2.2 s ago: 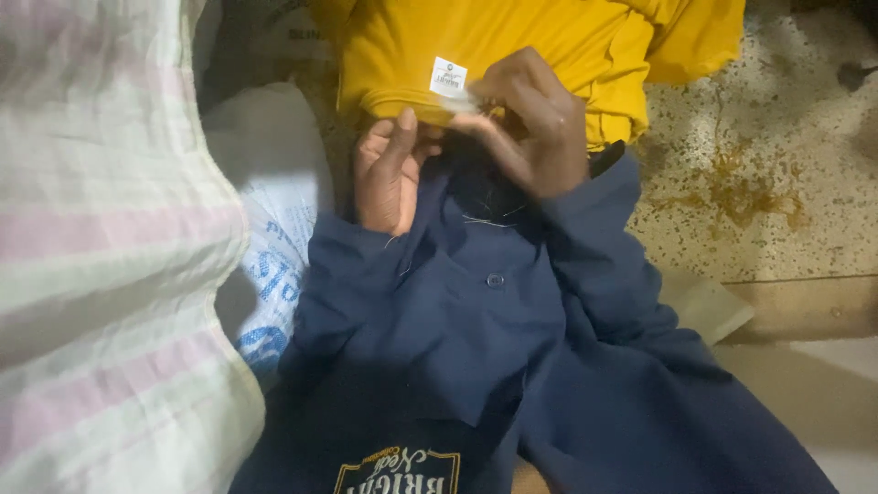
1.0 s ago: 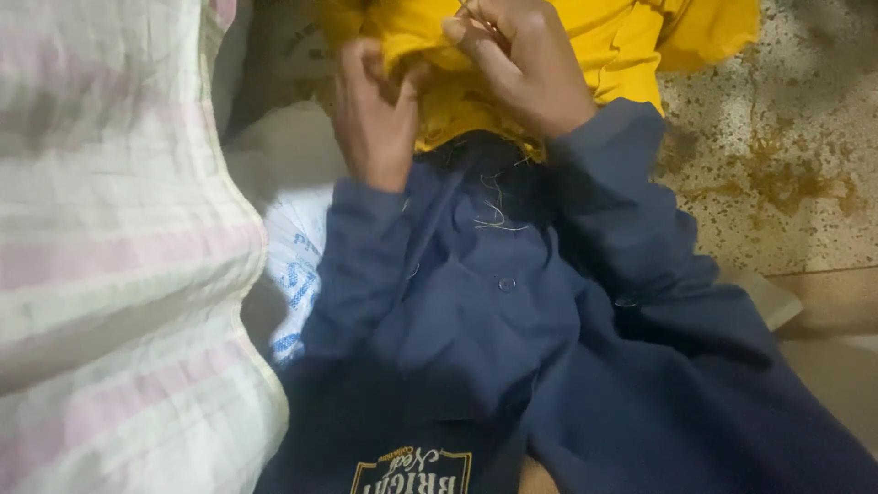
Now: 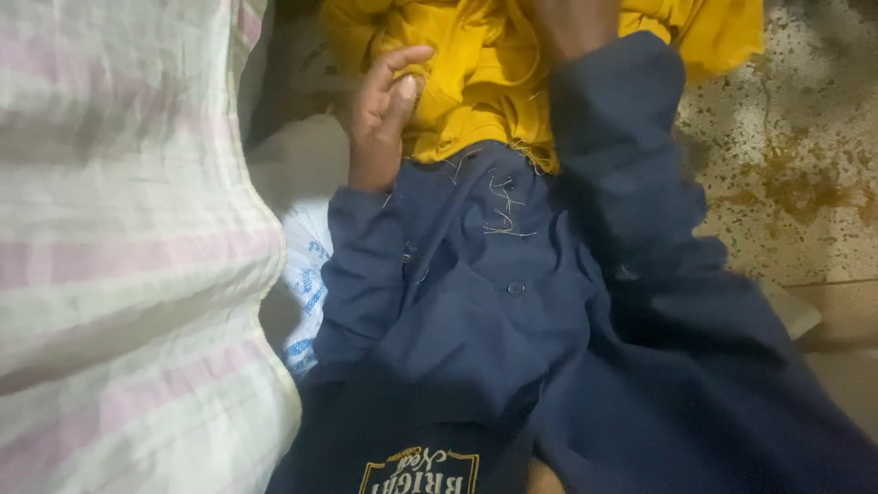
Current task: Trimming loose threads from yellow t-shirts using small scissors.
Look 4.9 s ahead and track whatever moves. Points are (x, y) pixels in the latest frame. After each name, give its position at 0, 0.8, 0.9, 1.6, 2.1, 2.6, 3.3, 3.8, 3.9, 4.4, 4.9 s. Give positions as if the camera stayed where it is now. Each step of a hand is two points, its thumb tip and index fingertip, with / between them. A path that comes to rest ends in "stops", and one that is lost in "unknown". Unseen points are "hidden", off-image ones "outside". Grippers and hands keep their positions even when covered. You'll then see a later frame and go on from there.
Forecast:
small thread scissors: hidden (467, 199) (464, 250) (481, 117) (480, 127) (475, 132) (471, 131) (479, 124) (465, 101) (510, 52) hidden
yellow t-shirt: (487, 62) (519, 75) (523, 73) (517, 68) (519, 75) (523, 77) (510, 77) (509, 67) (509, 57) (512, 84) (513, 90)
left hand: (408, 82)/(422, 49) (457, 97)/(462, 83) (448, 89)/(450, 82) (427, 97)/(435, 97) (425, 104)/(431, 108) (420, 109)/(425, 112) (418, 119)/(410, 106) (381, 133)/(390, 134) (383, 135)/(390, 138) (358, 69)/(368, 73) (456, 82)/(454, 57)
right hand: outside (451, 193)/(442, 209) (445, 261)/(439, 266) (467, 135)/(482, 109) (465, 147)/(478, 114) (460, 144)/(470, 127) (452, 150)/(463, 122) (449, 143)/(470, 94) (444, 108)/(468, 54) (477, 54)/(507, 71) (484, 32)/(486, 40)

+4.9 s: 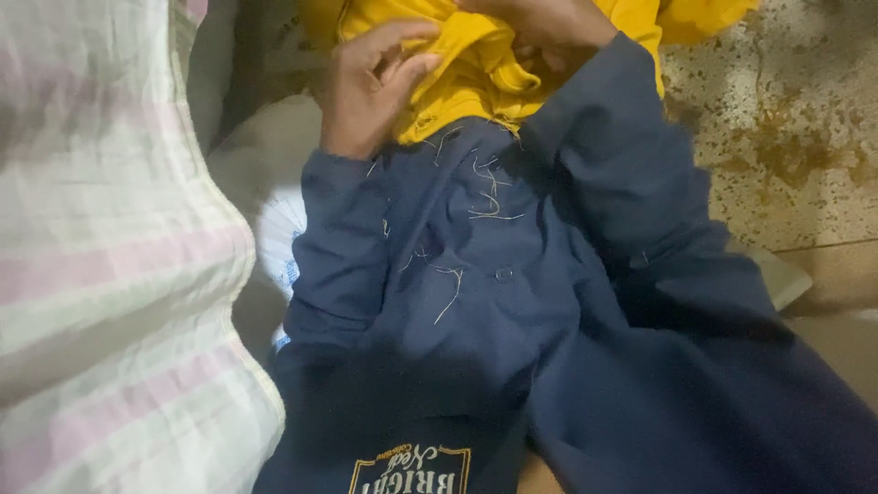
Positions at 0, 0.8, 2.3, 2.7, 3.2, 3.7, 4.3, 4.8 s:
small thread scissors: hidden hidden (481, 65) (453, 68) (512, 33) (509, 47) (453, 119) (441, 121)
yellow t-shirt: (494, 62) (480, 63) (478, 52) (481, 48) (474, 45) (473, 39) stops
left hand: (431, 56)/(428, 27) (410, 79)/(418, 90) (433, 113)/(434, 112) (447, 131)/(449, 128) (354, 102)/(376, 108) (432, 116)/(426, 103) (378, 111)/(399, 124) (382, 111)/(397, 125)
right hand: outside/(463, 6) (498, 26)/outside (438, 66)/(474, 82) (416, 87)/(467, 62) (466, 68)/(485, 59) (469, 79)/(497, 80) (440, 123)/(459, 100) (430, 129)/(453, 119)

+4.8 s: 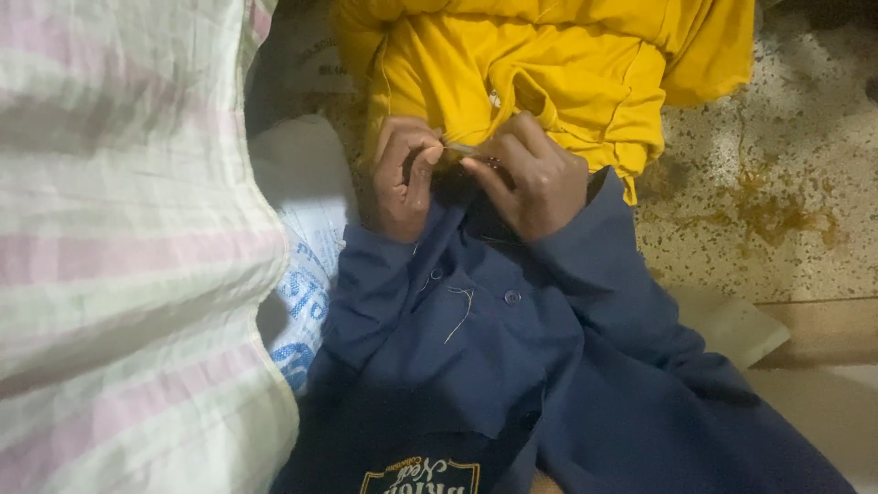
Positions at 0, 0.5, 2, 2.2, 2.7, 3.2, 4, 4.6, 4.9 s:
small thread scissors: (477, 155) (489, 141) (519, 111) (514, 116) (446, 171) (454, 167) (489, 94) (462, 114) (466, 110)
yellow t-shirt: (519, 85) (524, 86) (538, 87) (537, 88) (520, 92) (518, 91) (518, 84) (531, 88) (533, 90)
left hand: (431, 142)/(439, 156) (406, 134)/(415, 140) (449, 157)/(450, 160) (443, 168)/(445, 171) (428, 181)/(431, 183) (426, 182)/(431, 185) (425, 125)/(427, 108) (410, 120)/(414, 108) (403, 113)/(405, 105)
right hand: (467, 161)/(489, 154) (442, 141)/(469, 158) (482, 125)/(498, 152) (484, 127)/(495, 146) (453, 167)/(455, 202) (458, 155)/(462, 190) (450, 101)/(452, 108) (414, 109)/(411, 103) (434, 105)/(429, 112)

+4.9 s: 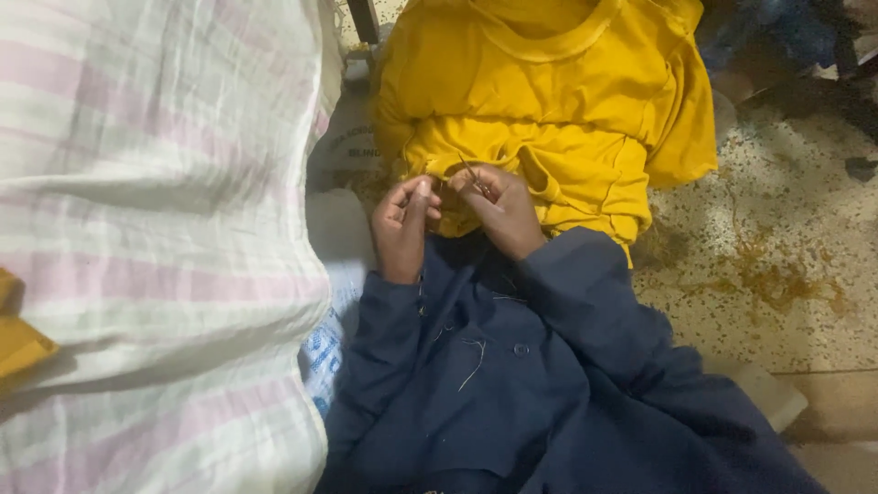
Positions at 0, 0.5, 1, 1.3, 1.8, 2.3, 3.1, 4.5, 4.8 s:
small thread scissors: (476, 182) (487, 205) (494, 192) (502, 179) (487, 198) (478, 194) (493, 191) (482, 202) (477, 178)
yellow t-shirt: (528, 167) (530, 170) (539, 172) (550, 169) (533, 168) (526, 166) (540, 168) (533, 171) (521, 168)
left hand: (426, 184)/(427, 179) (427, 191)/(431, 200) (444, 195)/(449, 204) (463, 196)/(448, 170) (450, 188)/(454, 169) (449, 187)/(460, 173) (432, 174)/(441, 176) (337, 249)/(305, 253) (423, 195)/(423, 185)
right hand: (451, 179)/(447, 183) (447, 205)/(454, 189) (468, 199)/(465, 205) (479, 186)/(486, 204) (483, 217)/(491, 185) (473, 202)/(477, 188) (465, 192)/(469, 188) (458, 212)/(466, 205) (451, 177)/(454, 187)

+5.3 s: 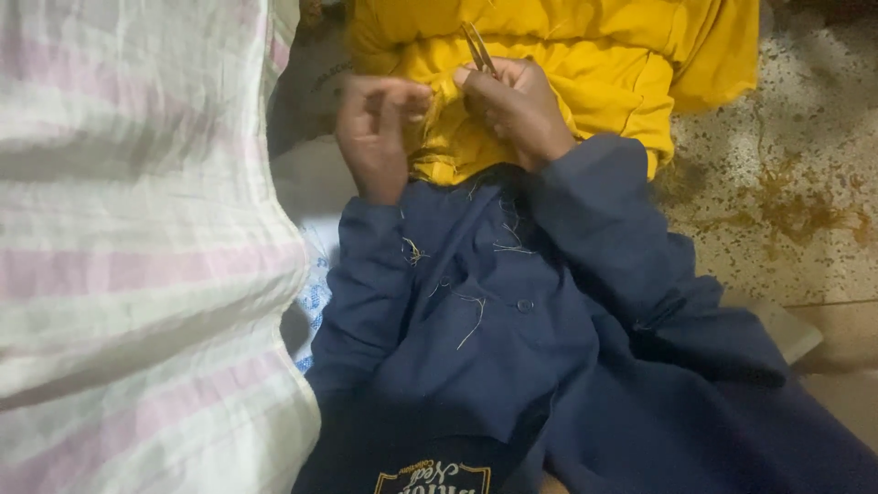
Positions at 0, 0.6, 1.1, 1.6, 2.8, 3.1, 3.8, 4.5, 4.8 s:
small thread scissors: (483, 58) (504, 141) (629, 148) hidden (646, 131) (635, 172) (570, 215) (594, 182) (604, 182)
yellow t-shirt: (542, 96) (541, 91) (517, 89) outside (544, 22) stops
yellow t-shirt: hidden hidden (462, 153) (462, 153) (519, 93) (527, 92) (527, 97) (518, 90) (519, 90)
left hand: (399, 86)/(404, 88) (420, 98)/(412, 86) (312, 69)/(322, 34) outside (562, 162)/(575, 125) (558, 143)/(573, 122) (571, 175)/(591, 160) (554, 154)/(565, 150) (547, 149)/(559, 148)
right hand: (457, 74)/(488, 98) (460, 144)/(458, 129) (591, 158)/(606, 129) outside (629, 123)/(618, 129) (618, 145)/(615, 146) (560, 199)/(552, 196) (583, 193)/(605, 174) (589, 190)/(609, 176)

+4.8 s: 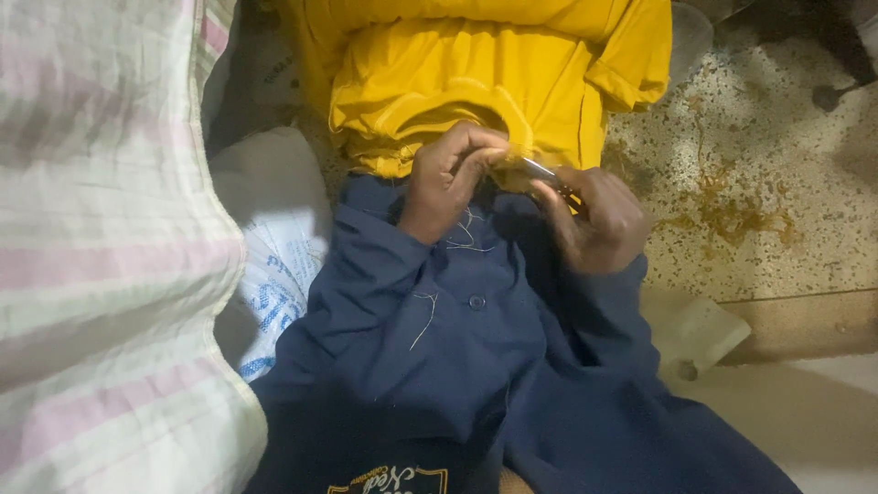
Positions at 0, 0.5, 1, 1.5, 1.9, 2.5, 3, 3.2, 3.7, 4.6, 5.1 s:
small thread scissors: (551, 181) (563, 180) (566, 186) (552, 187) (581, 185) (552, 171) (573, 146) (577, 149) (574, 164) (578, 165) (574, 173)
left hand: (496, 146)/(508, 145) (500, 133)/(509, 123) (523, 163)/(529, 142) (509, 155)/(520, 157) (488, 133)/(497, 131) (507, 150)/(513, 143) (520, 147)/(545, 136) (548, 172)/(547, 144) (508, 136)/(513, 141) (497, 142)/(505, 141) (525, 159)/(526, 167)
right hand: (538, 189)/(557, 175) (538, 181)/(570, 162) (549, 191)/(573, 168) (535, 196)/(553, 170) (533, 180)/(574, 156) (543, 157)/(543, 145) (549, 153)/(546, 168) (559, 147)/(547, 170) (537, 171)/(543, 155) (539, 174)/(545, 159) (535, 180)/(548, 155)

